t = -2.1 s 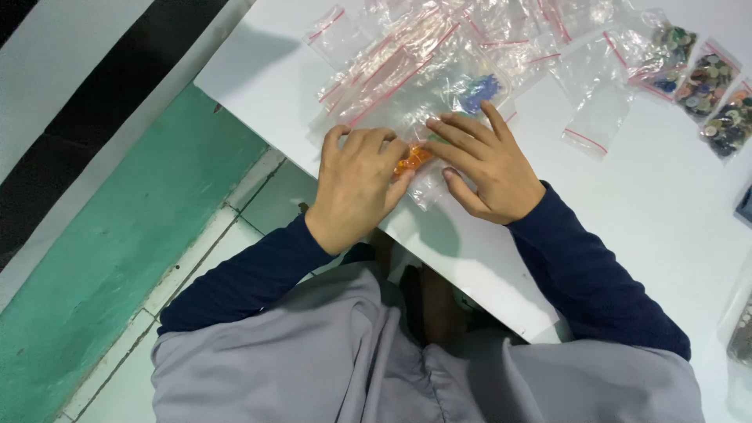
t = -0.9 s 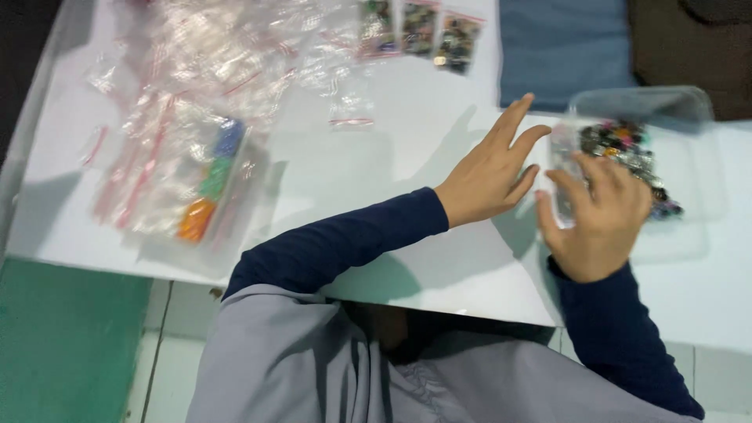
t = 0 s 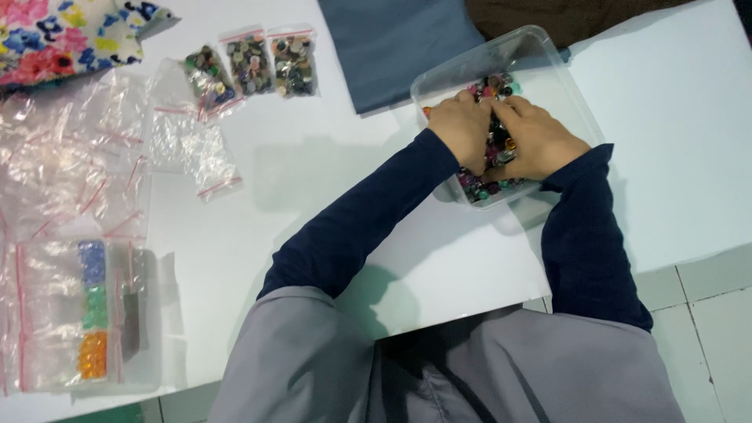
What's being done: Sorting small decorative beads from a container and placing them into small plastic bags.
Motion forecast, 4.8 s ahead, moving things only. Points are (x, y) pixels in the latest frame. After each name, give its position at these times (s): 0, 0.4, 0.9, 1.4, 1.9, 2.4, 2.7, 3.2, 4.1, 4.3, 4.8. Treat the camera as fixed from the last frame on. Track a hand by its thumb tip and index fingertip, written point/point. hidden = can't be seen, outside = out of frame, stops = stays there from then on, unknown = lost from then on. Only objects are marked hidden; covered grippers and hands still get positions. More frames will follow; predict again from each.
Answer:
left hand: (481, 172)/(481, 105) (486, 148)/(493, 120) (487, 98)/(491, 91) (483, 169)/(494, 77) (473, 137)/(486, 113) (504, 104)/(496, 75) (492, 150)/(494, 88) (455, 116)/(477, 99) (476, 127)/(489, 130) (478, 125)/(489, 130) (477, 132)/(485, 129)
right hand: (483, 181)/(489, 101) (502, 147)/(499, 113) (509, 103)/(509, 83) (530, 77)/(499, 86) (490, 161)/(491, 92) (519, 114)/(504, 88) (506, 114)/(501, 105) (505, 131)/(489, 122) (508, 112)/(502, 97) (506, 109)/(502, 98) (508, 105)/(504, 96)

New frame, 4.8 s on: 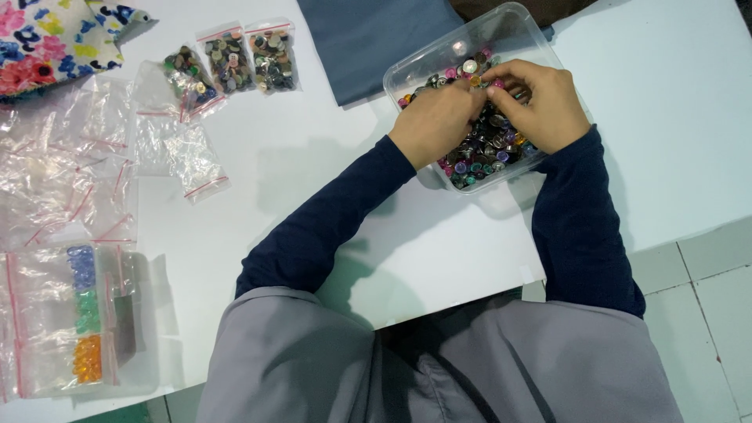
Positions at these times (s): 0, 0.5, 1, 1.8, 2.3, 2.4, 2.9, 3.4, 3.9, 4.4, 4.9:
pink bead: hidden hidden hidden (267, 178) (276, 176) (274, 170) (280, 170) (314, 158) stops
pink bead: (497, 85) (497, 86) (508, 72) (373, 130) (314, 156) (318, 158) (332, 150) (357, 143) stops
left hand: (461, 119)/(469, 115) (449, 111)/(457, 124) (470, 81)/(468, 80) (279, 177)/(266, 173) (284, 171)/(271, 174) (284, 166)/(272, 169) (289, 167)/(276, 168) (323, 157)/(309, 156) (321, 161)/(309, 158) (387, 114)/(370, 89) (466, 76)/(472, 81)
right hand: (489, 88)/(484, 79) (486, 91)/(483, 81) (497, 73)/(507, 65) (311, 206)/(304, 202) (309, 159)/(318, 151) (311, 161)/(321, 153) (326, 151)/(336, 145) (350, 142)/(358, 137) (347, 143)/(355, 135) (399, 107)/(396, 84) (475, 116)/(467, 88)

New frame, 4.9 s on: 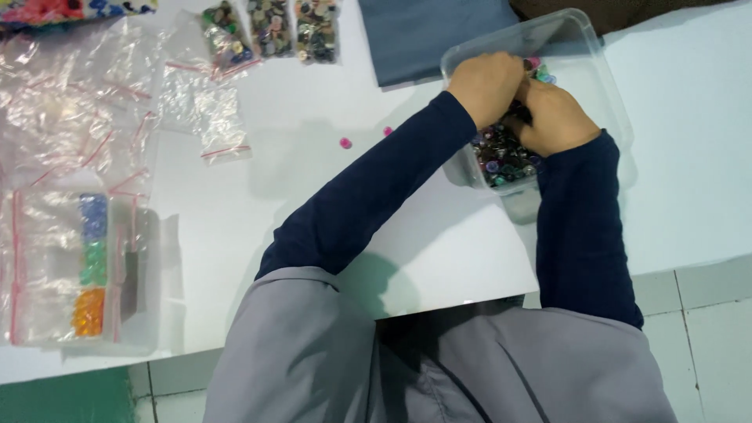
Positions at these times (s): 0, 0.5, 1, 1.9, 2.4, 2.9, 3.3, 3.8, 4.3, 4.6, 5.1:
pink bead: hidden hidden hidden hidden (521, 10) (338, 121) (291, 147) (283, 147) (285, 149) (286, 153) hidden
pink bead: hidden hidden hidden hidden (534, 57) (548, 45) (324, 145) (314, 141) stops
left hand: (504, 78)/(508, 84) (484, 84)/(493, 95) (484, 89)/(505, 79) (516, 90)/(505, 88) (528, 16)/(531, 11) (341, 125)/(338, 117) (301, 148)/(290, 144) (290, 145)/(280, 143) (290, 147)/(279, 145) (291, 150)/(280, 149) (315, 157)/(303, 140)
right hand: (509, 119)/(505, 90) (527, 112)/(512, 103) (544, 92)/(522, 71) (539, 109)/(522, 100) (530, 92)/(519, 75) (546, 45)/(547, 37) (321, 150)/(312, 140) (311, 148)/(303, 135) (339, 137)/(342, 129) (348, 132)/(352, 128) (366, 129)/(358, 115)

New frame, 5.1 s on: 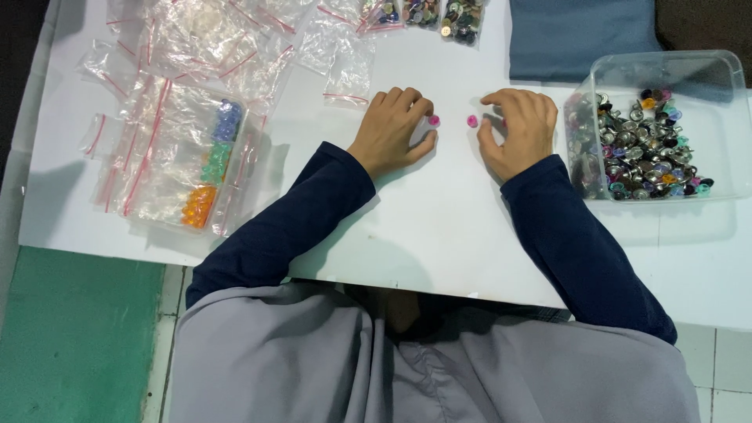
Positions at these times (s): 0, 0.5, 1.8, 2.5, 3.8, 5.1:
left hand: (432, 133)/(427, 115) (429, 130)/(428, 108) (478, 78)/(471, 70) (605, 163)/(611, 144) (641, 103)/(665, 97) (644, 148)/(674, 92)
right hand: (485, 121)/(484, 105) (502, 127)/(500, 111) (513, 116)/(531, 90) (614, 175)/(642, 103) (689, 116)/(689, 93) (655, 133)/(672, 106)

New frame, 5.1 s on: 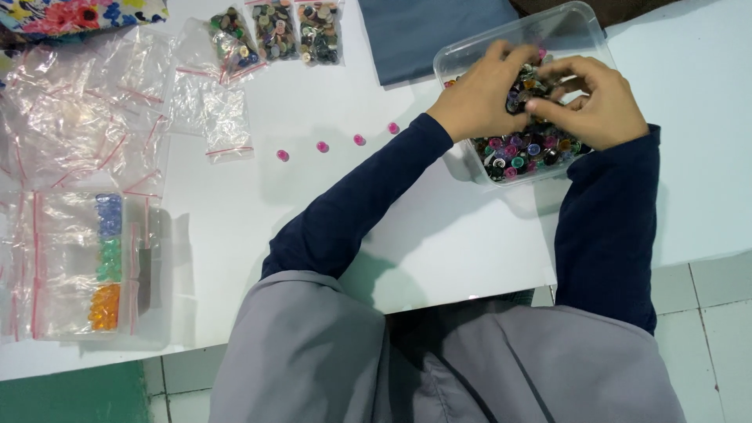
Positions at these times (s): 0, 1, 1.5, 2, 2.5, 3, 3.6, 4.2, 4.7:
pink bead: hidden hidden hidden (537, 125) (531, 88) (460, 115) (395, 140) (399, 133) (399, 137)
left hand: (528, 119)/(536, 58) (512, 127)/(503, 117) (500, 125)/(511, 126) (499, 121)/(500, 121) (520, 83)/(534, 62) (364, 161)/(351, 149) (372, 156)/(363, 148) (370, 145)/(367, 135) (368, 144)/(363, 131)
right hand: (529, 104)/(537, 73) (529, 129)/(521, 118) (528, 117)/(526, 113) (528, 137)/(520, 127) (525, 90)/(527, 78) (364, 166)/(365, 160) (384, 146)/(382, 135) (391, 140)/(385, 129) (388, 149)/(381, 130)

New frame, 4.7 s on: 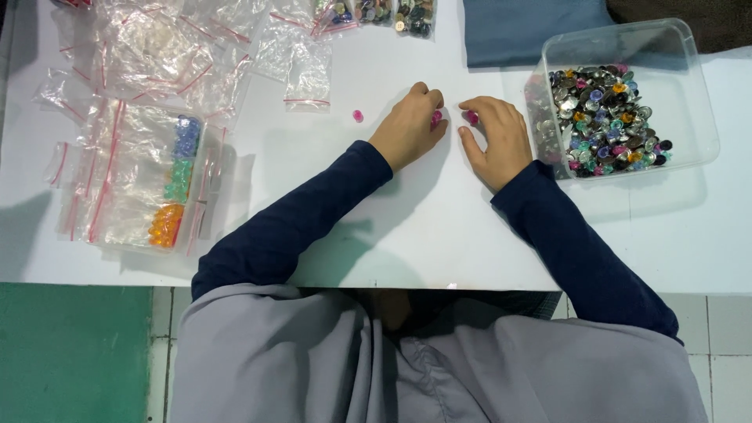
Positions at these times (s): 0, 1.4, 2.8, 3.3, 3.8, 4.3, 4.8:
pink bead: hidden hidden (643, 50) (443, 70) (368, 120) hidden hidden
pink bead: hidden hidden hidden (666, 70) (394, 113) (394, 110) hidden
left hand: (439, 121)/(437, 107) (569, 93)/(583, 94) (648, 59)/(656, 55) (447, 79)/(450, 69) (364, 123)/(371, 121) (360, 134)/(366, 129) (359, 133)/(367, 130)
right hand: (462, 127)/(460, 107) (617, 138)/(609, 124) (653, 95)/(644, 93) (665, 74)/(669, 55) (391, 138)/(389, 132) (399, 130)/(392, 124) (400, 132)/(391, 125)

